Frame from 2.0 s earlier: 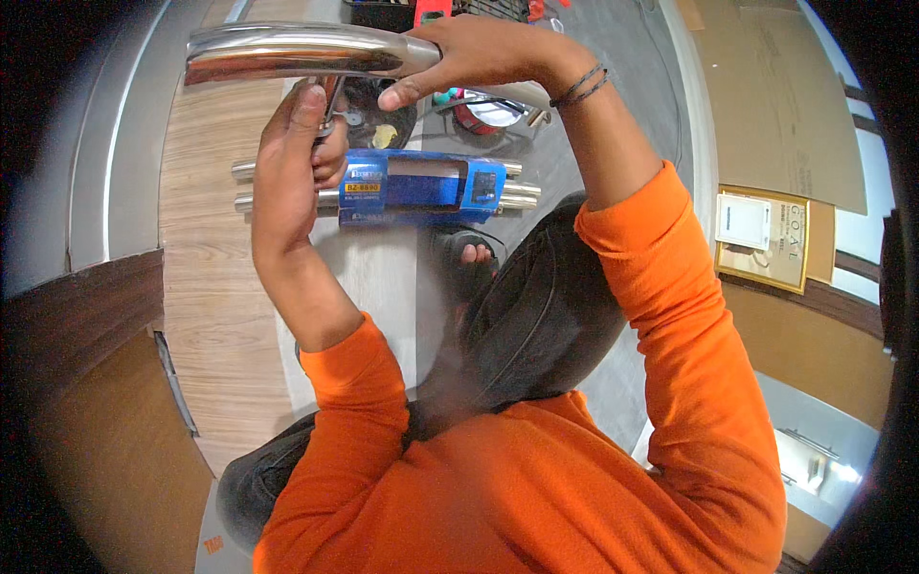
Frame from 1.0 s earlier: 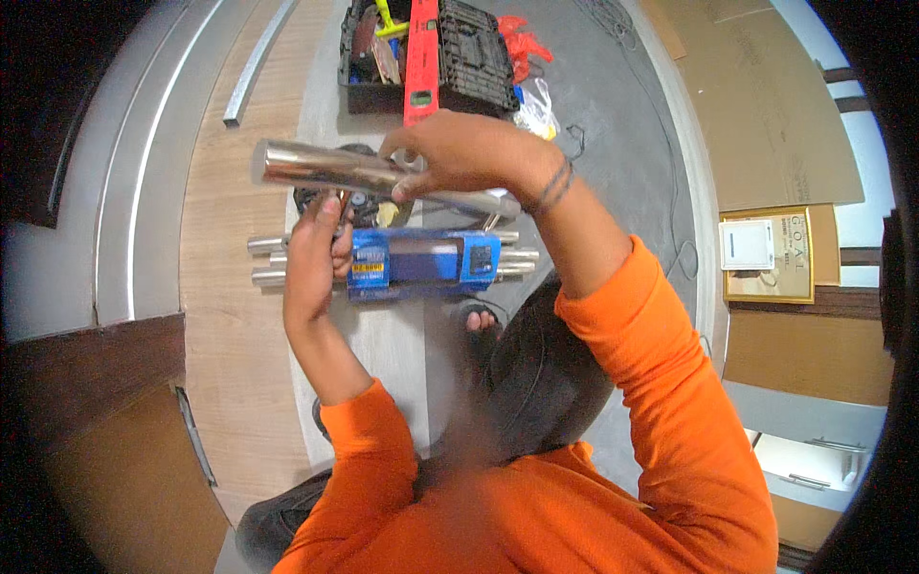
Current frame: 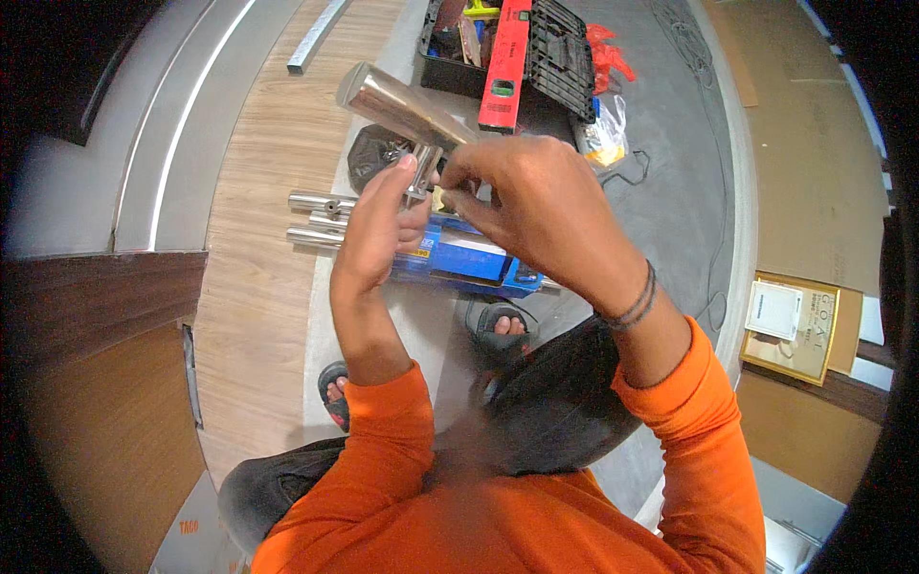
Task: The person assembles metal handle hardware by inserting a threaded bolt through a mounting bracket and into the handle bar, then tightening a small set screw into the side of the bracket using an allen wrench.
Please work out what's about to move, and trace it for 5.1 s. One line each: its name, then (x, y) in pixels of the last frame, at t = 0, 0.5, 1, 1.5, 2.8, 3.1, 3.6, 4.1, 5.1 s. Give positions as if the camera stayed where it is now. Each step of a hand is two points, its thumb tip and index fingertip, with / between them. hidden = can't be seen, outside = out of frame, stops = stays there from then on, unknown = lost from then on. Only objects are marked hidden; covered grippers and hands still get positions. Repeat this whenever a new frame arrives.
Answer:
steel tubular door handle: (438, 129) (447, 115) (460, 119) (456, 121) (450, 123) (457, 130) (445, 130) (461, 137) (449, 121)
threaded bolt with round mounting bracket: (418, 194) (434, 185) (439, 190) (431, 184) hidden hidden hidden hidden hidden
left hand: (403, 160)/(424, 176) (427, 151)/(445, 171) (426, 151)/(444, 180) (418, 148)/(441, 177) (421, 160)/(438, 186) (422, 162)/(435, 190) (413, 160)/(429, 185) (418, 162)/(425, 190) (419, 158)/(432, 189)
right hand: (460, 201)/(467, 184) (456, 176)/(463, 159) (451, 178)/(467, 184) (455, 180)/(475, 173) (448, 185)/(466, 170) (442, 191)/(461, 191) (445, 186)/(461, 180) (433, 189)/(452, 208) (448, 182)/(463, 168)

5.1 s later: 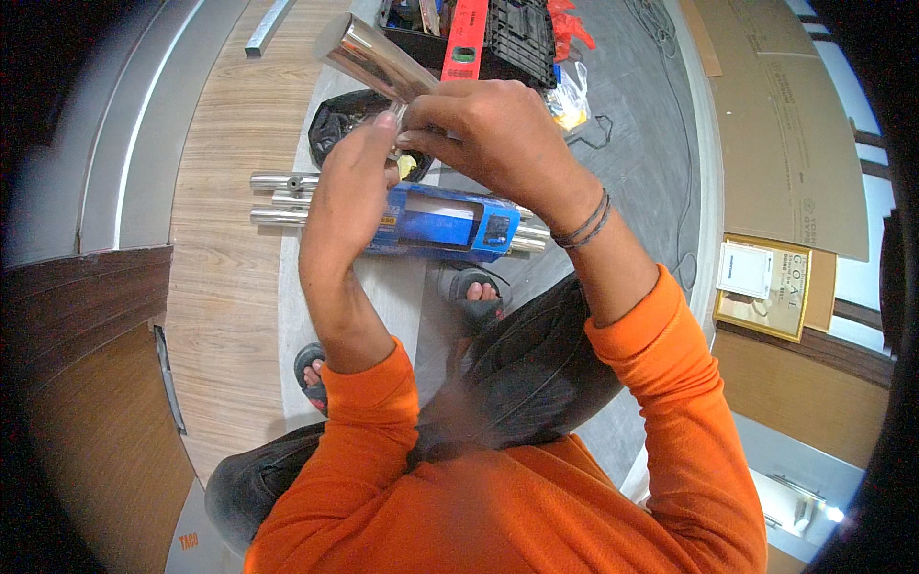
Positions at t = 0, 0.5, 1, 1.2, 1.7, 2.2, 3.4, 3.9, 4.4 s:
steel tubular door handle: (411, 83) (415, 96) (434, 82) (437, 79) (453, 67) (475, 61) (488, 58) (482, 47) (486, 38)
threaded bolt with round mounting bracket: hidden hidden (376, 142) (377, 143) (385, 129) (395, 111) (393, 105) (395, 95) (371, 111)
left hand: (382, 120)/(396, 153) (372, 120)/(393, 145) (364, 115)/(375, 121) (364, 114)/(372, 116) (378, 126)/(377, 126) (396, 118)/(383, 92) (404, 101)/(396, 92) (388, 104)/(378, 103) (384, 120)/(365, 94)
right hand: (412, 140)/(427, 127) (401, 131)/(408, 170) (433, 131)/(428, 76) (436, 124)/(432, 70) (459, 106)/(448, 58) (474, 108)/(464, 51) (483, 103)/(489, 49) (484, 108)/(481, 57) (451, 98)/(461, 26)

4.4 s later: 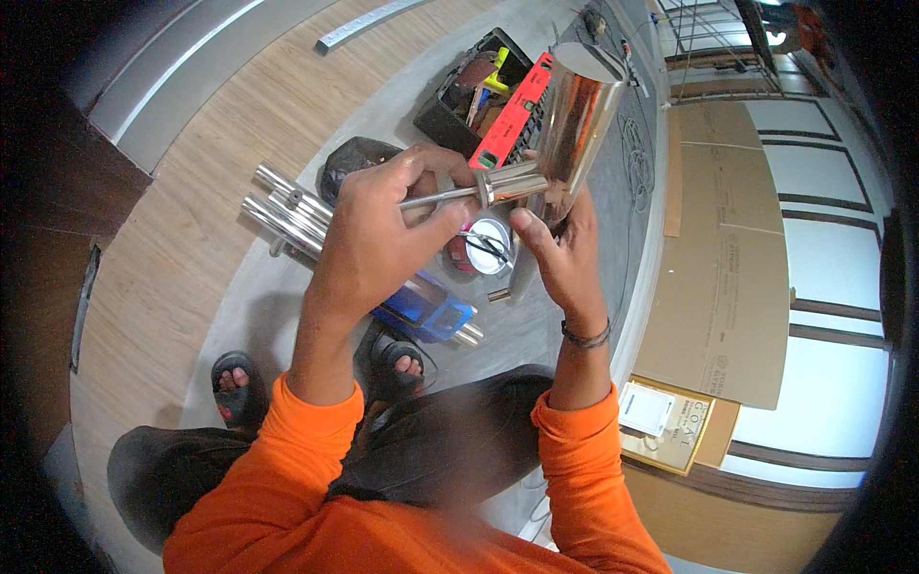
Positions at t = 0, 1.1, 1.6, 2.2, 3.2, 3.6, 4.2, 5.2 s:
steel tubular door handle: (557, 187) (532, 187) (548, 190) (507, 195) (524, 179) (476, 202) (491, 191) (498, 197)
threaded bolt with round mounting bracket: (454, 194) (422, 199) (449, 188) (405, 197) (418, 178) (363, 190) hidden (437, 225)
left hand: (462, 207)/(455, 176) (466, 196)/(458, 173) (478, 189)/(472, 160) (432, 210)/(419, 184) (440, 174)/(436, 159) (374, 202)/(371, 168) (406, 177)/(403, 153) (455, 187)/(450, 227)
right hand: (509, 214)/(535, 160) (490, 208)/(521, 177) (499, 201)/(535, 180) (476, 226)/(515, 198) (495, 206)/(526, 176) (464, 231)/(512, 206) (478, 213)/(517, 180) (496, 223)/(512, 199)

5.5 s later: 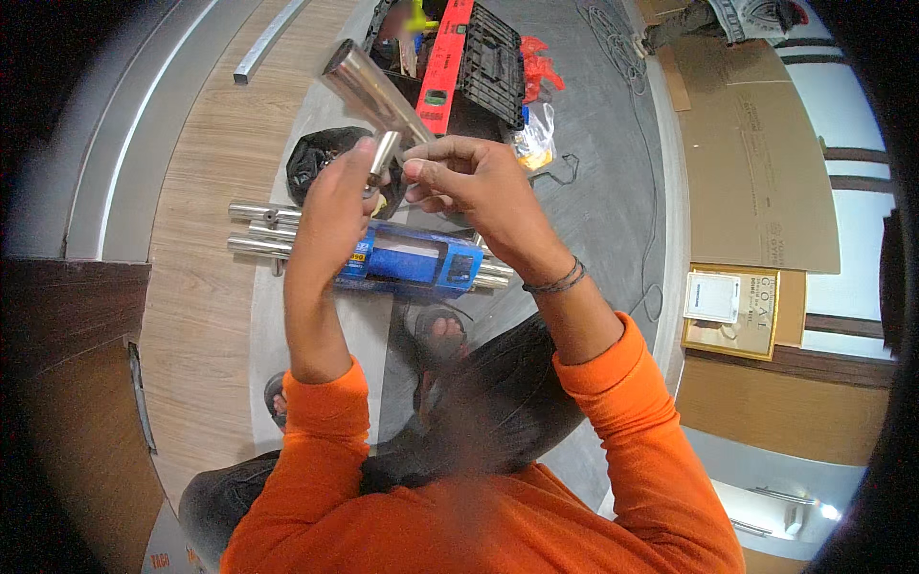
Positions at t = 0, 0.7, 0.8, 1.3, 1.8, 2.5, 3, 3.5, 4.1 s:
steel tubular door handle: (402, 126) (418, 126) (413, 119) (430, 127) (433, 134) (434, 127) (431, 131) (410, 121) (419, 140)
threaded bolt with round mounting bracket: (373, 182) (389, 184) (391, 185) (403, 187) hidden hidden hidden hidden hidden
small allen wrench: (402, 162) (401, 181) (403, 180) (414, 184) (417, 181) (420, 177) hidden hidden (413, 193)
left hand: (363, 139)/(384, 178) (386, 154)/(387, 185) (390, 156)/(387, 187) (398, 149)/(399, 181) (397, 175)/(402, 171) (399, 144)/(402, 170) (407, 149)/(407, 177) (387, 152)/(392, 186) (397, 164)/(401, 192)
right hand: (410, 166)/(408, 171) (411, 186)/(419, 180) (412, 183)/(423, 170) (425, 173)/(422, 184) (421, 186)/(432, 182) (427, 168)/(421, 179) (431, 182)/(434, 175) (423, 180)/(413, 160) (418, 185)/(420, 196)

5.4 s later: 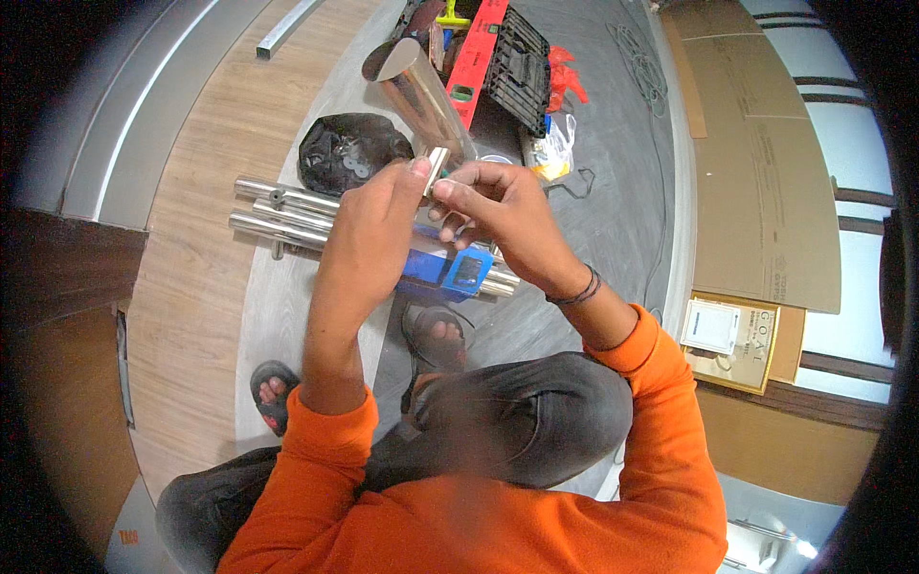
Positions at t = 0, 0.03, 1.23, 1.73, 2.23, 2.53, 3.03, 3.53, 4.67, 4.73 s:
steel tubular door handle: (445, 132) (445, 132) (444, 140) (483, 98) (435, 106) (382, 151) (362, 168) (447, 198) stops
steel tubular door handle: (316, 201) (316, 201) (316, 201) (316, 201) (316, 201) (316, 201) (316, 201) (316, 201) (388, 217) (387, 213)
threaded bolt with round mounting bracket: (425, 197) (425, 197) hidden (364, 186) (342, 163) (274, 182) hidden hidden (436, 93) (455, 99)
small allen wrench: (434, 194) (433, 194) hidden hidden hidden hidden hidden (315, 230) hidden hidden
left hand: (415, 161)/(417, 192) (416, 162)/(418, 192) (417, 166)/(411, 206) (363, 149)/(388, 168) (332, 139)/(359, 136) (277, 182)/(284, 161) (261, 244)/(255, 238) (303, 232)/(306, 235) (285, 187)/(276, 170) (284, 182)/(273, 164)
right hand: (441, 187)/(436, 200) (442, 187)/(437, 200) (445, 183)/(450, 127) (460, 133)/(476, 81) (433, 124)/(441, 81) (385, 152)/(389, 122) (363, 169)/(367, 141) (332, 211)/(321, 192) (455, 67)/(450, 93) (457, 62)/(455, 97)

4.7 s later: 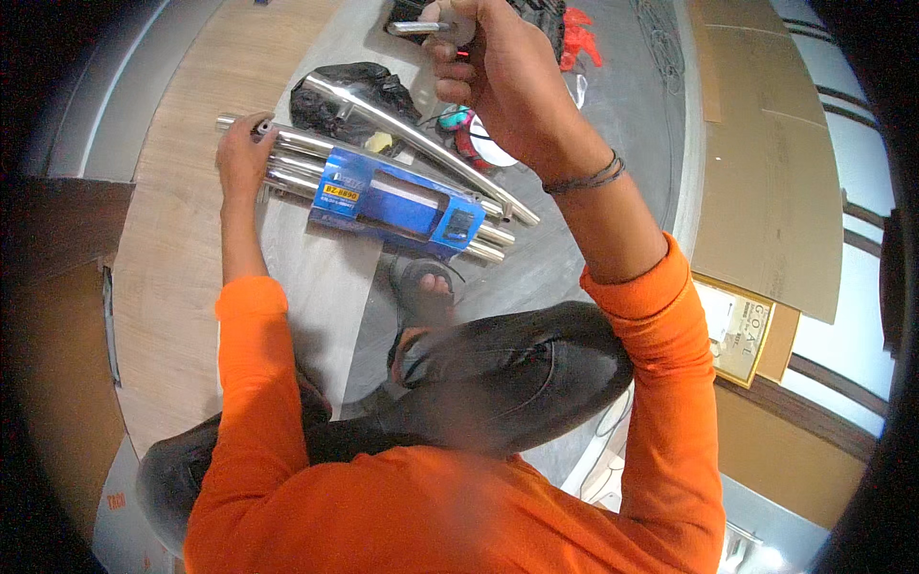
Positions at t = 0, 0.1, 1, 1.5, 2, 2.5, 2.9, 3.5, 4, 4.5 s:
steel tubular door handle: (376, 161) (375, 155) (201, 32) outside outside outside outside outside outside outside
threaded bolt with round mounting bracket: (434, 27) (454, 34) (420, 72) (427, 43) (419, 50) (451, 69) (464, 72) (476, 64) (497, 79) (513, 76)
left hand: (273, 131)/(264, 114) (271, 125)/(261, 108) (410, 56)/outside (409, 65)/(366, 6) (396, 68)/(372, 7) (409, 82)/(404, 14) (415, 86)/(409, 18) (419, 81)/(418, 17) (429, 92)/(429, 25) (449, 96)/(449, 43)
right hand: (457, 2)/(449, 28) outside/(454, 31) (434, 58)/(476, 48) (434, 44)/(486, 32) (419, 71)/(433, 38) (449, 88)/(472, 62) (456, 87)/(483, 66) (461, 80)/(485, 49) (467, 84)/(498, 70) (471, 76)/(502, 43)

